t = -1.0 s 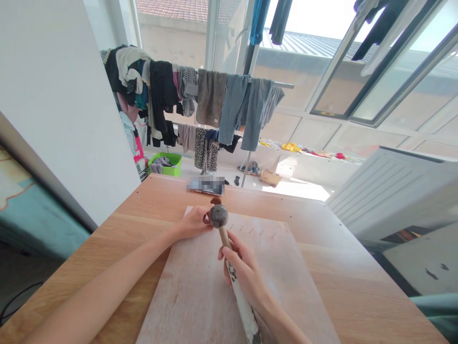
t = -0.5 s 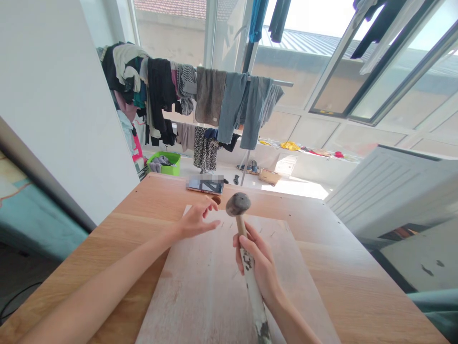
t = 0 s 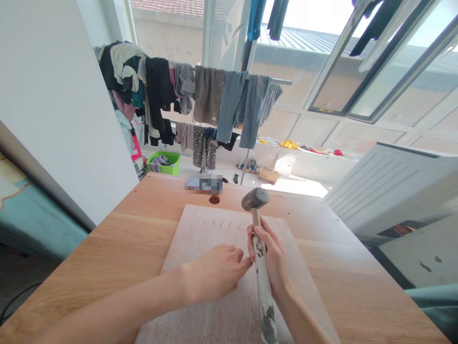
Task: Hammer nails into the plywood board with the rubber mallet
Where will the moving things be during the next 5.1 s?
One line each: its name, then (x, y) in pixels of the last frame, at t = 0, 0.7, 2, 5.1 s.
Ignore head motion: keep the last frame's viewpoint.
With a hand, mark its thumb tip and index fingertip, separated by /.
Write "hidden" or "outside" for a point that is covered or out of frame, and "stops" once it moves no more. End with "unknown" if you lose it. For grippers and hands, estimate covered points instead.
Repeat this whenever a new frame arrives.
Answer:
rubber mallet with white handle: (259, 250) (254, 250) (222, 259) (362, 249)
plywood board: (233, 281) (233, 281) (233, 281) (310, 248)
small steel nail: hidden (210, 219) (203, 219) (273, 214)
left hand: (239, 279)/(248, 268) (209, 226)/(209, 225) (203, 222)/(207, 216) (263, 271)/(262, 253)
right hand: (256, 226)/(251, 233) (249, 228)/(245, 231) (216, 239)/(208, 228) unknown

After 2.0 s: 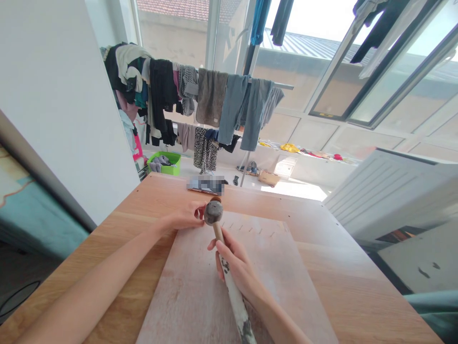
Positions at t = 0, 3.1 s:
rubber mallet with white handle: (224, 260) (363, 252)
plywood board: (233, 282) (311, 250)
small steel nail: (204, 220) (274, 217)
left hand: (204, 223)/(209, 217) (263, 273)/(263, 255)

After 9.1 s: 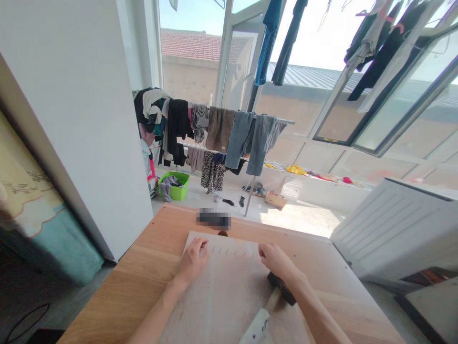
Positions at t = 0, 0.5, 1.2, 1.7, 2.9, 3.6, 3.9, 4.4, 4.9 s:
bunch of steel nails: (260, 253) (251, 251) (240, 246) (231, 245) (212, 245) (209, 251) (210, 249) (224, 277) (219, 287)
left hand: (207, 249)/(209, 245) (207, 249)/(210, 248) (206, 249)/(210, 249) (206, 249)/(210, 249) (202, 247)/(207, 245) (204, 254)/(210, 247) (205, 250)/(211, 252) (209, 259)/(215, 260) (204, 290)/(217, 276)
right hand: (269, 258)/(263, 260) (259, 257)/(254, 260) (246, 250)/(242, 254) (237, 248)/(232, 252) (218, 247)/(214, 252) (217, 246)/(211, 250) (213, 252)/(209, 252) (233, 283)/(225, 281) (234, 279)/(225, 278)

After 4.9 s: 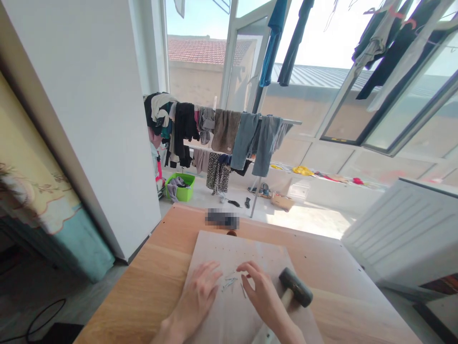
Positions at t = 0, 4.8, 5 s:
rubber mallet with white handle: (285, 302) (231, 292) (208, 282)
left hand: (215, 287)/(227, 274) (217, 318)/(222, 329) (193, 316)/(199, 323)

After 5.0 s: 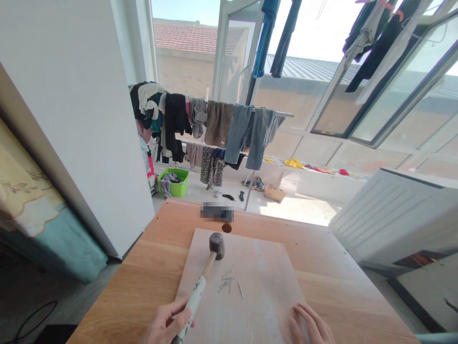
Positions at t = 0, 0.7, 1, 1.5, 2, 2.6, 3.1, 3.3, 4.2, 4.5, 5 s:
rubber mallet with white handle: (204, 275) (186, 280) (184, 278) (183, 276) (179, 272) (174, 268) (174, 268) (174, 268) (180, 261) (185, 263) (182, 265)
small steel nail: hidden hidden hidden (229, 270) (220, 246) (212, 245) stops
left hand: (190, 308)/(197, 314) (165, 301)/(169, 289) (172, 294)/(169, 289) (174, 288)/(171, 285) (169, 286)/(165, 282) (167, 283)/(161, 279) (168, 283)/(162, 279) (167, 282)/(162, 278) (174, 277)/(171, 274) (176, 276)/(173, 274) (172, 281)/(169, 278)

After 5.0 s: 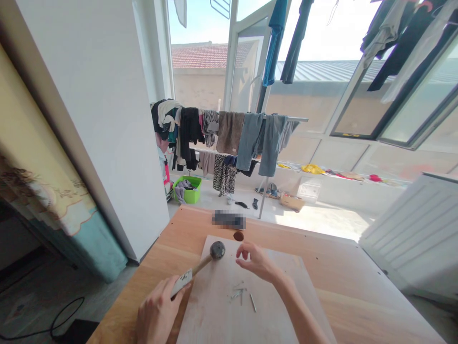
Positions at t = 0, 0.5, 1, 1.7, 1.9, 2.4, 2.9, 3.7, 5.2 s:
rubber mallet with white handle: (193, 271) (189, 270) (190, 271) (191, 271) (190, 271) (200, 265) (204, 266) (207, 263) (167, 270)
small steel nail: hidden (238, 281) (234, 253) (233, 253) stops
left hand: (184, 287)/(182, 283) (182, 283)/(178, 279) (182, 284)/(179, 280) (182, 284)/(178, 281) (182, 283)/(178, 280) (193, 278)/(191, 275) (196, 280)/(194, 279) (199, 276)/(197, 274) (169, 284)/(167, 286)
right hand: (239, 261)/(237, 260) (249, 281)/(243, 282) (240, 256)/(236, 258) (234, 256)/(231, 256) (234, 256)/(230, 257) (233, 255)/(230, 259) (234, 256)/(233, 263) (235, 257)/(234, 241) (244, 267)/(238, 263)

